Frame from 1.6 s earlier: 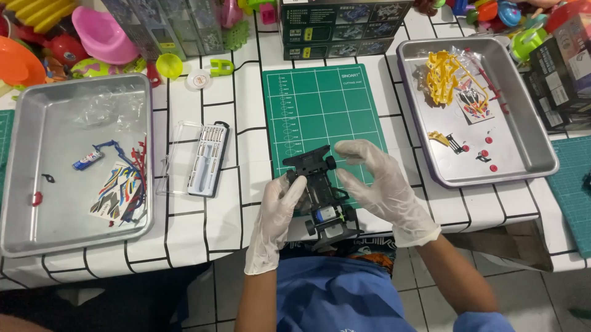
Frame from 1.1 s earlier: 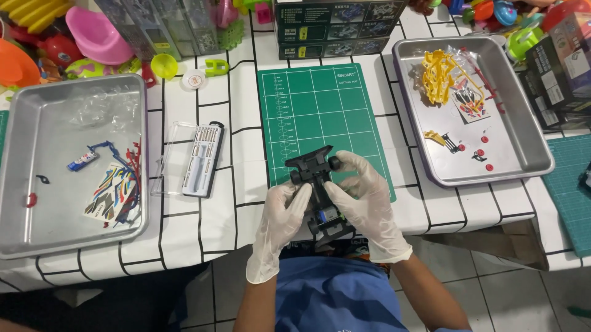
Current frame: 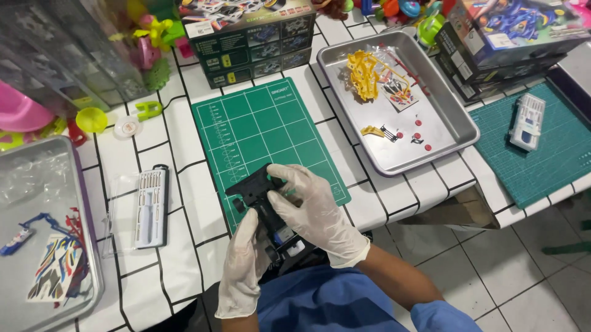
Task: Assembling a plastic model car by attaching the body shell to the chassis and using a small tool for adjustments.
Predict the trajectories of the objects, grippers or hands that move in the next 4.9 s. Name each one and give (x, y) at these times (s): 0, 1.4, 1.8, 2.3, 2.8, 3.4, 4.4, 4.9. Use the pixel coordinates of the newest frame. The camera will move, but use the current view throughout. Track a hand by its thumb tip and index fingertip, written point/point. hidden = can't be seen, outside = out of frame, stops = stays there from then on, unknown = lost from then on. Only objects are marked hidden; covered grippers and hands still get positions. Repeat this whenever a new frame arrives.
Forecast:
black model car chassis: (271, 217) (265, 205) (223, 221) (231, 214) (248, 213) (253, 212) (262, 213) (296, 204)
yellow car body shell: (363, 75) (356, 77) (275, 177) (283, 169) (310, 157) (267, 206) (252, 216) (296, 205)
left hand: (252, 210)/(271, 198) (248, 204)/(254, 179) (183, 225)/(210, 199) (204, 224)/(212, 198) (220, 217)/(223, 189) (210, 209)/(221, 178) (239, 218)/(234, 198) (266, 237)/(245, 198)
right hand: (271, 194)/(268, 168) (338, 95)/(364, 63) (292, 192)/(277, 167) (296, 196)/(268, 181) (317, 175)/(320, 146) (281, 223)/(266, 198) (283, 238)/(280, 202) (306, 191)/(301, 180)

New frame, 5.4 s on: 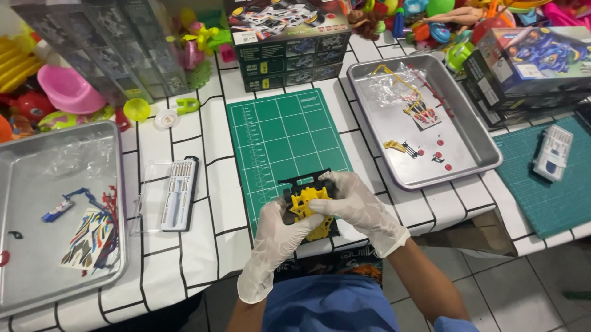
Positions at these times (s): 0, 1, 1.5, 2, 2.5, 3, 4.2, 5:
black model car chassis: (309, 205) (255, 258) (204, 265) (219, 266) (215, 297) (208, 292) (230, 282) (248, 278)
yellow car body shell: (312, 210) (264, 260) (219, 267) (234, 267) (239, 303) (231, 287) (222, 287) (241, 284)
black plastic retainer bracket: (409, 150) hidden hidden hidden hidden hidden (407, 115) (418, 123)
left hand: (323, 200)/(310, 193) (275, 266)/(257, 246) (233, 277)/(203, 256) (232, 279)/(213, 259) (222, 294)/(209, 277) (208, 283)/(197, 270) (206, 281)/(236, 264) unknown
right hand: (298, 208)/(303, 191) (391, 148)/(390, 127) (392, 136)/(391, 133) (398, 137)/(393, 133) (398, 139)/(392, 138) (397, 143)/(394, 140) (425, 120)/(423, 112) (427, 126)/(420, 115)

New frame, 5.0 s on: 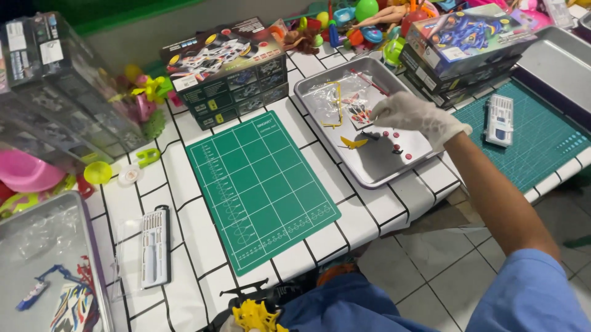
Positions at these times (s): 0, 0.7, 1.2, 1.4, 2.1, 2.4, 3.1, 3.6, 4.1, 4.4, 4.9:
black model car chassis: (232, 318) (248, 310) (217, 295) (216, 285) (239, 222) (233, 224) (244, 232) (251, 242) (279, 235) (274, 238) (272, 242)
yellow car body shell: (229, 325) (246, 317) (213, 306) (218, 289) (248, 216) (247, 218) (346, 126) stops
black plastic retainer bracket: (366, 125) (378, 122) (389, 122) (387, 124) (357, 145) (357, 145) (373, 135) (380, 131) (293, 226) (273, 252) (272, 241)
right hand: (375, 127)/(367, 117) (390, 127)/(387, 126) (398, 117)/(394, 117) (396, 120)/(391, 119) (245, 238)/(235, 190) (241, 240)/(238, 195) (347, 106)/(362, 99) (387, 136)/(386, 130) (305, 228)/(298, 226) (283, 253)/(278, 254) (287, 253)/(282, 245)

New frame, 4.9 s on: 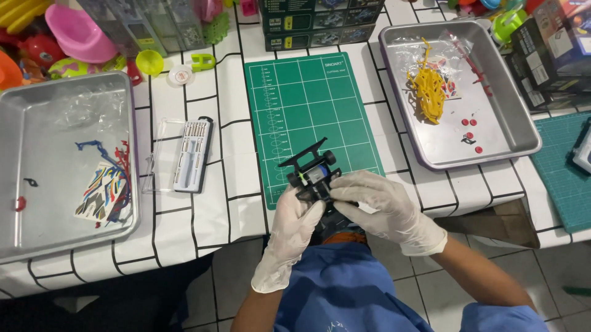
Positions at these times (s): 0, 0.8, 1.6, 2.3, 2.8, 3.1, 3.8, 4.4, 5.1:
black model car chassis: (319, 187) (303, 196) (308, 203) (302, 192) (307, 192) (306, 197) (310, 199) (306, 202) (308, 206)
yellow car body shell: (428, 93) (428, 93) (428, 93) (428, 93) (431, 92) (434, 95) (461, 85) (309, 177) (316, 181)
black plastic retainer bracket: (319, 186) (313, 196) hidden hidden hidden hidden hidden hidden hidden
left hand: (327, 204)/(324, 177) (302, 203)/(296, 170) (295, 217)/(308, 216) (312, 198)/(308, 171) (317, 204)/(310, 170) (312, 205)/(308, 171) (311, 203)/(323, 179) (313, 199)/(311, 177) (288, 188)/(307, 178)
right hand: (332, 202)/(331, 193) (317, 217)/(337, 195) (314, 225)/(333, 200) (469, 117)/(466, 112) (425, 116)/(446, 102) (434, 121)/(453, 110) (464, 114)/(481, 98) (322, 217)/(340, 191) (321, 187)/(345, 172)

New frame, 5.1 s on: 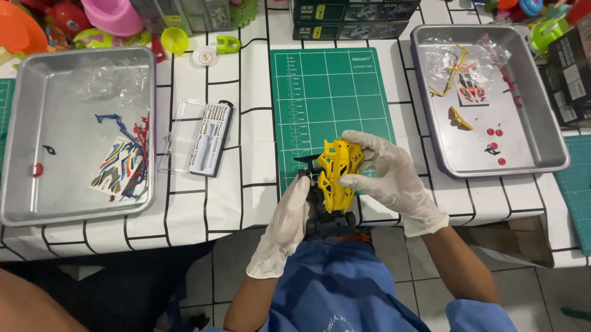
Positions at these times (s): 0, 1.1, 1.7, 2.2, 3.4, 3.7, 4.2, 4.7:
black model car chassis: (323, 198) (324, 195) (325, 196) (241, 211) (256, 222) (290, 169) (307, 171) (313, 176)
yellow car body shell: (338, 173) (325, 187) (334, 177) (363, 151) (360, 152) (361, 147) (383, 128) (322, 166)
left hand: (306, 178)/(324, 171) (308, 173)/(321, 163) (323, 178)/(319, 160) (247, 195)/(259, 169) (234, 228)/(266, 184) (282, 150)/(281, 150) (305, 162)/(289, 149) (292, 167)/(287, 155)
right hand: (341, 181)/(367, 168) (333, 180)/(330, 149) (345, 168)/(341, 139) (368, 135)/(361, 119) (293, 241)/(297, 222) (361, 165)/(367, 124) (377, 138)/(379, 127) (326, 173)/(322, 142)

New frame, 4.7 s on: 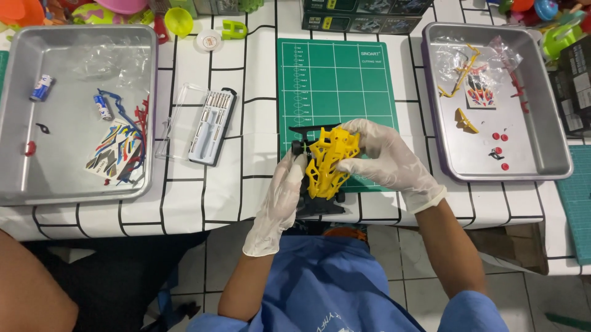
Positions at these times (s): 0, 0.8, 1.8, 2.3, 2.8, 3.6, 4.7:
black model car chassis: (318, 172) (318, 174) (315, 178) (333, 195) (343, 208) (318, 192) (359, 200)
yellow car body shell: (331, 162) (325, 167) (314, 182) (336, 206) (354, 216) (329, 203) (367, 218)
left hand: (296, 162)/(291, 149) (300, 156)/(310, 141) (306, 156)/(304, 145) (344, 215)/(338, 180) (346, 233)/(337, 193) (332, 210)/(324, 183) (368, 213)/(355, 186)
right hand: (333, 170)/(330, 138) (328, 169)/(320, 141) (325, 182)/(314, 140) (346, 225)/(376, 162) (354, 226)/(350, 188) (496, 158)/(492, 151) (376, 206)/(377, 196)

